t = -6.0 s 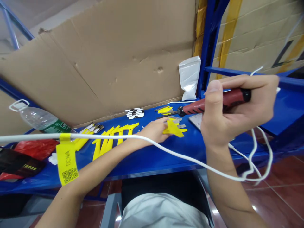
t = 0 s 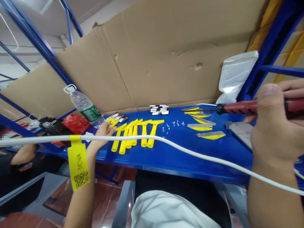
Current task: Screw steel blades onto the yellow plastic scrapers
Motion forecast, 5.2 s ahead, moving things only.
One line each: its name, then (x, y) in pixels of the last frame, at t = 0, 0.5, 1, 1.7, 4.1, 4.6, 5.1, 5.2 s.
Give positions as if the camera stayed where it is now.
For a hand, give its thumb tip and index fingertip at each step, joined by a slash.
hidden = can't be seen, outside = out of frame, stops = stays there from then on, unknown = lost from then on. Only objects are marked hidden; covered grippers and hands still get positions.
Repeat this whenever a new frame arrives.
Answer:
red and black screwdriver: hidden (240, 91) (263, 86) (247, 94) hidden outside outside outside
yellow plastic scraper: (110, 124) (109, 112) (186, 131) (195, 136) hidden (226, 114) (222, 115) (219, 120)
black and white packaging card: hidden (117, 102) (205, 117) (218, 130) (159, 91) (162, 102) (161, 102) (164, 103)
left hand: (116, 128)/(113, 125) (109, 115)/(108, 117) (178, 139)/(183, 140) (203, 157)/(178, 118) (157, 98)/(157, 92) (157, 106)/(157, 102) (158, 105)/(157, 107) (167, 104)/(166, 103)

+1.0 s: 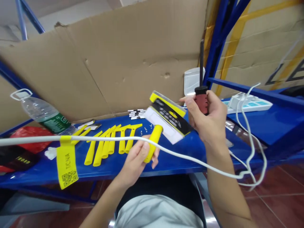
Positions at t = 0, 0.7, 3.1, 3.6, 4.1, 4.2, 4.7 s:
red and black screwdriver: (201, 95) (194, 101) hidden (235, 94) (229, 92) (223, 93) (179, 106)
yellow plastic scraper: (156, 134) (164, 137) hidden (183, 117) (181, 118) (180, 121) (181, 142)
black and white packaging card: (169, 120) (177, 130) (134, 98) (139, 108) (138, 108) (140, 109) (137, 109)
left hand: (149, 143)/(155, 142) (172, 155)/(148, 122) (132, 105)/(132, 99) (135, 111)/(135, 108) (135, 111)/(134, 112) (142, 110)/(142, 109) (177, 144)/(161, 127)
right hand: (186, 98)/(190, 102) (175, 114)/(184, 112) unknown

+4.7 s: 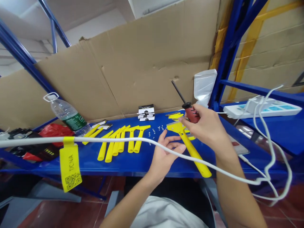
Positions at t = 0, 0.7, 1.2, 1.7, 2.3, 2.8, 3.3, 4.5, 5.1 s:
red and black screwdriver: (189, 109) (188, 112) (202, 129) (199, 133) (197, 130) (195, 131) (192, 132) (188, 127) (192, 126)
yellow plastic scraper: (189, 145) (163, 156) (162, 160) (160, 165) (160, 165) (159, 165) (160, 165) (158, 166) (156, 165)
left hand: (185, 146)/(169, 129) (172, 144)/(171, 141) (173, 145)/(169, 139) (171, 150)/(169, 143) (170, 149)/(168, 142) (170, 149)/(167, 145) (169, 151)/(169, 145) (170, 150)/(168, 145) (161, 142)/(166, 146)
right hand: (181, 119)/(189, 119) (182, 118)/(187, 113) (190, 124)/(200, 125) (191, 126)/(200, 124) (187, 130)/(195, 123) (187, 127)/(192, 127) (188, 128)/(191, 119) (186, 124)/(189, 117) (188, 118)/(192, 116)

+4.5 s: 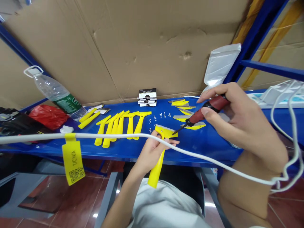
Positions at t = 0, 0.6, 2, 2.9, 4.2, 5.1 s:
left hand: (173, 138)/(170, 134) (164, 130)/(168, 134) (169, 142)/(168, 131) (170, 141)/(167, 131) (171, 139)/(173, 133) (169, 136)/(170, 129)
right hand: (198, 110)/(203, 102) (203, 103)/(209, 101) (203, 105)/(208, 99) (202, 107)/(205, 100) (199, 105)/(206, 102) (193, 109)/(203, 105)

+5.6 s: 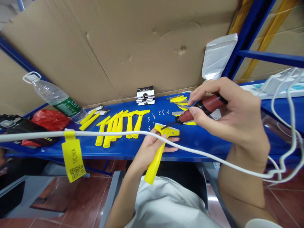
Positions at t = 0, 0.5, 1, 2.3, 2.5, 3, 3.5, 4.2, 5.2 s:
right hand: (188, 110)/(193, 102) (190, 110)/(193, 100) (186, 105)/(195, 97) (189, 105)/(196, 99) (190, 106)/(196, 99) (188, 107)/(196, 97) (190, 107)/(195, 95) (191, 106)/(196, 93) (195, 110)/(199, 91)

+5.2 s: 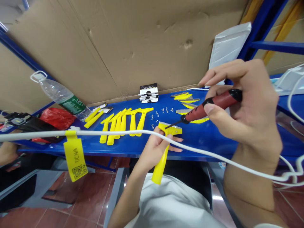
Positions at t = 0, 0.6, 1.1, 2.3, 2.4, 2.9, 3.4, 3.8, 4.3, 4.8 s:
red and black screwdriver: (202, 111) (201, 110) (202, 111) (200, 110) (200, 109) (199, 107) (219, 96) (234, 91) (245, 88) (242, 88)
yellow plastic scraper: (164, 151) (164, 151) (164, 151) (164, 151) (164, 151) (163, 151) (162, 147) (164, 140) (154, 130) (165, 128)
left hand: (177, 134)/(174, 125) (176, 134)/(173, 125) (176, 134)/(173, 124) (173, 131)/(172, 126) (173, 131)/(171, 127) (174, 131)/(171, 127) (167, 128)/(164, 129) (169, 122)/(173, 121) (165, 118)/(165, 119) (169, 131)/(175, 125)
right hand: (202, 107)/(207, 86) (205, 98)/(209, 84) (200, 105)/(208, 88) (200, 111)/(206, 88) (199, 111)/(205, 88) (193, 101)/(206, 85) (218, 82)/(224, 77) (244, 67)/(246, 69) (259, 60)/(266, 62) (250, 62)/(261, 68)

